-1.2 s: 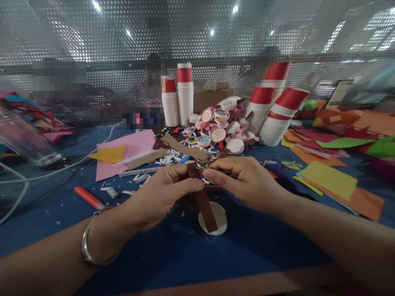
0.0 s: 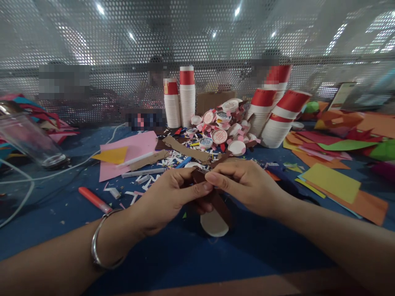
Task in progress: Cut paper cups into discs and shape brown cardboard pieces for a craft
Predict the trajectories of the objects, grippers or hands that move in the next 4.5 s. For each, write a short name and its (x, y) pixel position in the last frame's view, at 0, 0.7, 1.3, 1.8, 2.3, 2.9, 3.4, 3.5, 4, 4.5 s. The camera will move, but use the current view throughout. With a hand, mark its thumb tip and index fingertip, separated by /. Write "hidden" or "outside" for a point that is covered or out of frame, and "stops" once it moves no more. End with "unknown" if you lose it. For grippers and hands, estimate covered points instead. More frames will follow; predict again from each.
brown cardboard strip: (214, 198) (208, 196) (199, 198) (195, 198) (185, 185) (184, 176) (182, 177) (182, 176) (182, 171) (189, 167)
left hand: (219, 185)/(214, 194) (214, 183)/(203, 192) (216, 187)/(202, 190) (212, 188)/(199, 189) (204, 182)/(193, 191) (199, 180)/(192, 188) (199, 181)/(192, 188) (197, 178)/(191, 186) (196, 164)/(195, 168) (192, 159)/(194, 159)
right hand: (204, 178)/(219, 193) (209, 165)/(227, 186) (208, 169)/(232, 188) (208, 173)/(231, 191) (210, 170)/(225, 191) (209, 171)/(225, 191) (210, 172)/(224, 192) (211, 171)/(225, 191) (214, 160)/(219, 177) (203, 178)/(209, 184)

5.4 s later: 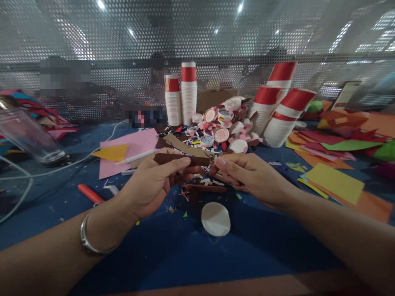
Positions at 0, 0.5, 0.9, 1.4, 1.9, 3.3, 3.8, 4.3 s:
brown cardboard strip: (181, 160) (185, 163) (185, 160) (182, 157) (185, 161) (199, 180) (203, 184) (203, 185)
left hand: (194, 158)/(194, 156) (197, 163)/(192, 162) (195, 161)/(196, 158) (192, 159)/(192, 158) (195, 163)/(197, 168) (207, 182)/(211, 155) (211, 187)/(221, 161) (212, 188)/(218, 159)
right hand: (215, 158)/(218, 179) (213, 161)/(218, 184) (214, 161)/(221, 184) (207, 176)/(224, 193) (206, 178)/(221, 194) (207, 175)/(225, 190) (206, 182)/(221, 196) (206, 180)/(220, 197)

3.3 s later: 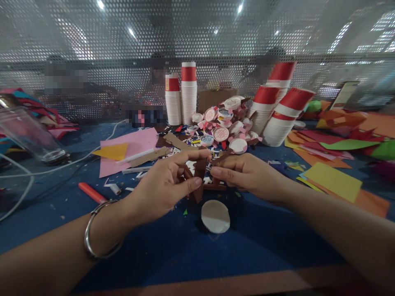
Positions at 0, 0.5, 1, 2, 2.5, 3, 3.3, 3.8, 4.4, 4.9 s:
brown cardboard strip: (199, 178) (203, 181) (203, 183) (190, 199) stops
small brown cardboard piece: hidden hidden hidden hidden hidden (178, 172) (183, 161) (179, 150) stops
small scissors: (209, 167) hidden hidden (214, 176) (216, 176) (225, 177) (226, 181) (230, 188) (231, 194) (231, 195)
left hand: (207, 180)/(211, 154) (211, 185)/(220, 159) (212, 185)/(218, 157) (185, 186)/(189, 185) (190, 182)/(192, 181) (188, 175)/(186, 177) (190, 167)/(185, 163) (188, 154)/(185, 155) stops
right hand: (207, 173)/(224, 188) (206, 179)/(221, 194) (206, 177)/(220, 195) (215, 179)/(237, 187) (219, 181)/(237, 189) (223, 184)/(238, 187) (226, 187)/(236, 188) (231, 191)/(239, 190) (233, 184)/(242, 194) (235, 180)/(246, 191)

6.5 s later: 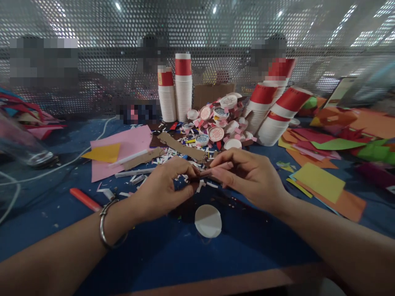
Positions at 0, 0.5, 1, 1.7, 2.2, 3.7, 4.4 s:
small brown cardboard piece: (183, 170) (191, 173) (191, 175) (193, 182) (193, 182) (189, 188) hidden
pink pen: (214, 169) (238, 164) (232, 178) (226, 182) (228, 180) (215, 192) (213, 190)
blue marker: (179, 160) (179, 160) (179, 160) (179, 160) (179, 160) (179, 160) (180, 147)
left hand: (195, 183)/(196, 184) (197, 172)/(193, 176) (202, 182)/(195, 183) (204, 187)/(201, 188) (205, 189)/(201, 189) (188, 196)/(188, 198) (170, 163)/(168, 163)
right hand: (213, 172)/(212, 171) (227, 167)/(224, 162) (219, 178)/(215, 172) (214, 181)/(207, 177) (216, 180)/(209, 177) (211, 192)/(202, 190) (210, 183)/(206, 179)

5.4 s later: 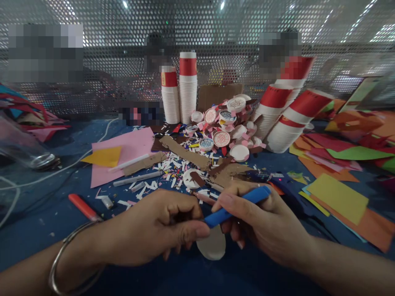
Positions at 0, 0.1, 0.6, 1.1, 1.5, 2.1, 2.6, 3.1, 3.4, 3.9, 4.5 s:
small brown cardboard piece: hidden hidden hidden (188, 187) (195, 192) (196, 195) (196, 192) (196, 192) (196, 193) stops
blue marker: (235, 208) (259, 179) (256, 182) (249, 190) (242, 201) (238, 203) (239, 209) (237, 208) stops
left hand: (210, 234)/(193, 245) (201, 226)/(188, 245) (183, 205)/(182, 197) (191, 185)/(191, 177) (202, 193)/(193, 187) (203, 199)/(190, 185) (204, 198)/(193, 186) (204, 198)/(194, 191) (206, 200)/(195, 192) stops
right hand: (222, 185)/(223, 203) (237, 166)/(240, 183) (235, 171)/(232, 184) (228, 181)/(226, 188) (220, 198)/(218, 193) (217, 198)/(215, 196) (220, 201)/(215, 199) (216, 203)/(213, 199) stops

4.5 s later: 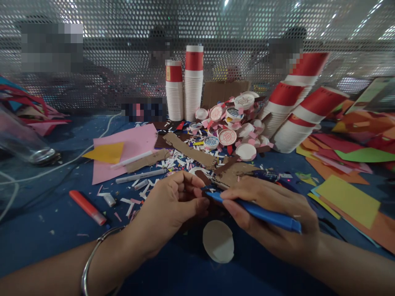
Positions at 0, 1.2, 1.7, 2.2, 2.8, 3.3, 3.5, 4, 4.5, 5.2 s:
blue marker: (253, 210) (261, 208) (255, 210) (263, 202) (255, 195) (250, 198) (248, 201) (248, 207) (252, 202) (259, 197)
left hand: (218, 200)/(203, 188) (213, 200)/(199, 186) (217, 203)/(200, 184) (211, 197)/(197, 181) (207, 191)/(194, 174) (210, 200)/(201, 178) (210, 203)/(202, 179) (214, 202)/(201, 177) (209, 199)/(199, 177) (201, 196)/(197, 177)
right hand: (228, 202)/(225, 201) (236, 195)/(234, 203) (229, 201)/(226, 203) (237, 192)/(236, 196) (233, 191)/(231, 194) (228, 194)/(228, 198) (226, 196)/(226, 200) (226, 201)/(224, 203) (229, 195)/(229, 200) (236, 189)/(236, 194)

